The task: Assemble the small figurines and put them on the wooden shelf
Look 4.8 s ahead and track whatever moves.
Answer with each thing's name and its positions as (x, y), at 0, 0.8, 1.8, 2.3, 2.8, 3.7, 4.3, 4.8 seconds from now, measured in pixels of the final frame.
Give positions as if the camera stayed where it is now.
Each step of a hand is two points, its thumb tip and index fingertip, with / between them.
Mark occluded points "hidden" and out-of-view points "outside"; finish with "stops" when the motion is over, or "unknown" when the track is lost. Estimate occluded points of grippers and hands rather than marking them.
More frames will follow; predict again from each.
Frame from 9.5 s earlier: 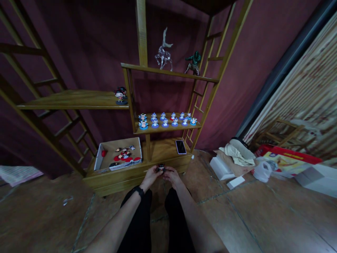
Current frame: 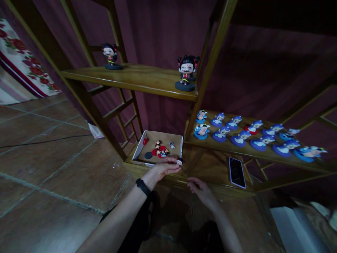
small black-haired figurine: (179, 162) (191, 183) (195, 181) (222, 185) (227, 188) (223, 186) (220, 186) (218, 187)
dark round figurine base: (148, 155) (148, 155) hidden (206, 191) (216, 188) (217, 186) (215, 187) (214, 189)
right hand: (190, 184)/(187, 180) (193, 181)/(191, 179) (196, 183)/(195, 179) (224, 187)/(221, 180) (223, 189)/(223, 182) (221, 189)/(220, 181) (220, 189)/(217, 180) (219, 190)/(217, 177)

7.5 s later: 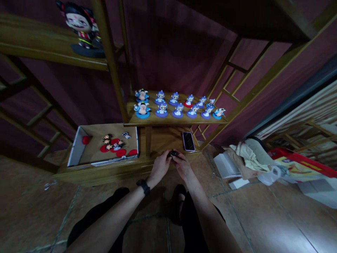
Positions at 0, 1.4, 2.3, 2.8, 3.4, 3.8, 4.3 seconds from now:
dark round figurine base: hidden (169, 160) (170, 159) (169, 159) (170, 160) (171, 161) (170, 167)
left hand: (172, 158)/(172, 154) (170, 156)/(168, 155) (170, 156)/(168, 155) (170, 156)/(168, 154) (170, 157)/(166, 152) (171, 158)/(167, 154) (172, 166)/(170, 161)
right hand: (174, 158)/(174, 151) (172, 157)/(170, 154) (172, 158)/(171, 155) (171, 158)/(170, 154) (171, 159)/(171, 154) (172, 160)/(172, 155) (173, 165)/(173, 161)

